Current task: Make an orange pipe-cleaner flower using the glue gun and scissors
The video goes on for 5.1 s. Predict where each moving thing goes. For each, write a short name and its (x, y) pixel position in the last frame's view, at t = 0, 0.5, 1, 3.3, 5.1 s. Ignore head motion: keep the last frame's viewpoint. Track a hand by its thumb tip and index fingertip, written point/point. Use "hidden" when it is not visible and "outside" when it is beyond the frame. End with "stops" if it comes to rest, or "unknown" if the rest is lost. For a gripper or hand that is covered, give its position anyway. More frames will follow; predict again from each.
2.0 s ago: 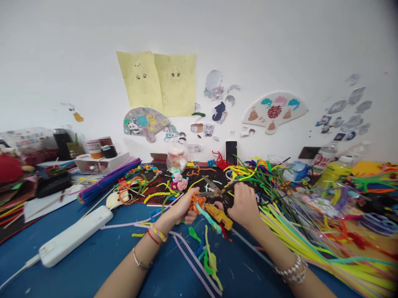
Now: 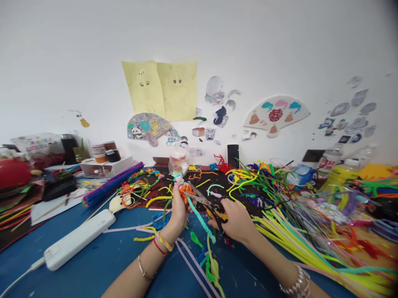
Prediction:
black-handled scissors: (210, 205) (209, 205) (208, 208) (208, 207) (221, 208)
orange pipe-cleaner flower with teal stem: (187, 192) (193, 197) hidden (201, 203) (209, 204)
left hand: (179, 183)/(189, 195) (188, 186)/(194, 200) unknown
right hand: (213, 218)/(222, 211) (212, 216)/(221, 209) (213, 218)/(221, 207) (221, 213)/(224, 212) (213, 222)/(211, 212)

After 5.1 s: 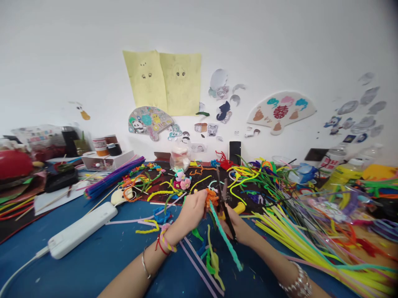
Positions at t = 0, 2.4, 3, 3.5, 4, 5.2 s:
black-handled scissors: (223, 204) (210, 202) (214, 201) (227, 192) (240, 188) (213, 203)
orange pipe-cleaner flower with teal stem: (211, 199) (197, 195) (196, 191) (209, 202) (211, 205) (199, 199)
left hand: (204, 190)/(206, 209) (193, 190)/(200, 186) (193, 185)/(199, 191) (205, 191)/(210, 202) (208, 193)/(215, 207) (193, 191)/(207, 191)
right hand: (215, 217)/(213, 207) (217, 211)/(225, 211) (215, 211)/(223, 209) (211, 212)/(210, 209) (220, 203)/(220, 203) (213, 218)/(223, 211)

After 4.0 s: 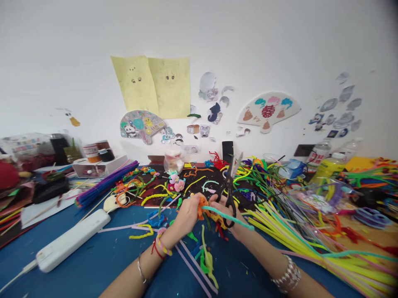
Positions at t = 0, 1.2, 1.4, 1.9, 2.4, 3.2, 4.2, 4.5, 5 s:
black-handled scissors: (229, 187) (204, 204) (204, 202) (206, 206) (202, 204) (199, 205) (210, 190) (218, 181) (216, 184)
orange pipe-cleaner flower with teal stem: (202, 205) (189, 200) (189, 199) (189, 203) (188, 195) (192, 198) (189, 195) (192, 194) (202, 204)
left hand: (198, 194)/(207, 207) (183, 193)/(197, 192) (180, 192)/(192, 189) (177, 201)/(187, 196) (183, 187)/(190, 188) (186, 192)/(192, 189) (179, 185)/(191, 189) (187, 183)/(200, 189) (200, 192)/(204, 201)
right hand: (210, 203)/(211, 203) (205, 219)/(215, 211) (207, 217)/(217, 210) (209, 216)/(216, 207) (205, 219)/(215, 212) (202, 221)/(212, 217) (212, 203)/(219, 201) (224, 195)/(227, 185) (211, 214)/(207, 205)

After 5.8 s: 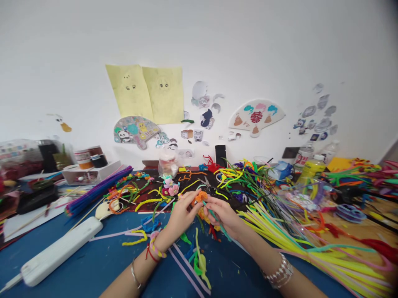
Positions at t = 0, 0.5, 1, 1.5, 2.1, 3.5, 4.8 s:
orange pipe-cleaner flower with teal stem: (201, 199) (199, 201) (202, 204) (202, 205) (201, 208) (205, 211) (201, 229)
left hand: (201, 203)/(203, 190) (202, 205)/(203, 195) (209, 211)/(210, 203) (205, 210)/(205, 218) (198, 211)/(203, 212) (208, 221)/(208, 202) (198, 217)/(207, 219)
right hand: (206, 204)/(201, 203) (204, 204)/(202, 207) (206, 206)/(199, 201) (202, 212)/(202, 215) (201, 214)/(197, 203) (207, 215)/(201, 211) (205, 229)/(203, 235)

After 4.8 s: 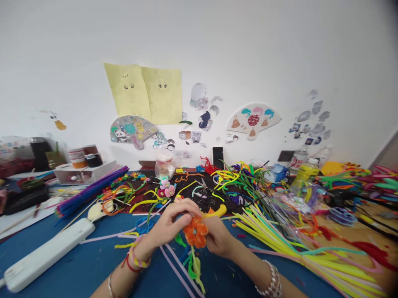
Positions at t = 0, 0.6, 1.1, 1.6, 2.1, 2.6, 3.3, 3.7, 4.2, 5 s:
orange pipe-cleaner flower with teal stem: (196, 232) (189, 244) (189, 247) (189, 250) (203, 230) (203, 230) (208, 202) (214, 194) (203, 197) (203, 200)
left hand: (193, 219)/(203, 221) (193, 232)/(192, 233) (193, 232)/(194, 227) (194, 232)/(178, 225) (207, 250)/(212, 212) (207, 249)/(210, 218) (203, 214)/(206, 210) (201, 211)/(200, 202) (199, 201)/(197, 195) (196, 203)/(198, 202)
right hand: (201, 231)/(198, 237) (196, 241)/(195, 248) (196, 244)/(194, 249) (195, 246)/(190, 248) (205, 237)/(201, 242) (207, 227)/(198, 237) (209, 208)/(203, 204) (211, 200)/(207, 198) (206, 200)/(203, 200) (206, 203)/(197, 207)

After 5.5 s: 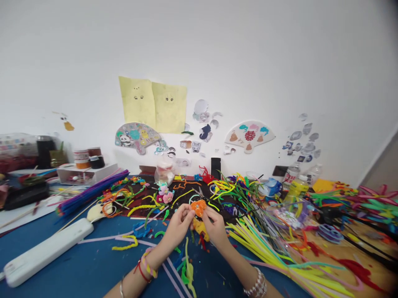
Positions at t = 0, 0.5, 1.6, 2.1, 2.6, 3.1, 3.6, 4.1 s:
orange pipe-cleaner flower with teal stem: (198, 208) (197, 209) (164, 194) (174, 197) (178, 207) (182, 219) (188, 225) hidden
short pale yellow-green pipe cleaner: (187, 250) (187, 250) (187, 250) (187, 250) (187, 259) (200, 226) (203, 232) (198, 228)
left hand: (195, 210)/(195, 213) (192, 211)/(191, 223) (173, 199)/(178, 202) (177, 202)/(168, 213) unknown
right hand: (201, 211)/(194, 214) (200, 213)/(194, 215) (202, 213)/(197, 205) (198, 229)/(193, 229) (187, 255)/(184, 261) (196, 223)/(190, 222) (198, 227)/(190, 228) (195, 227)/(189, 228)

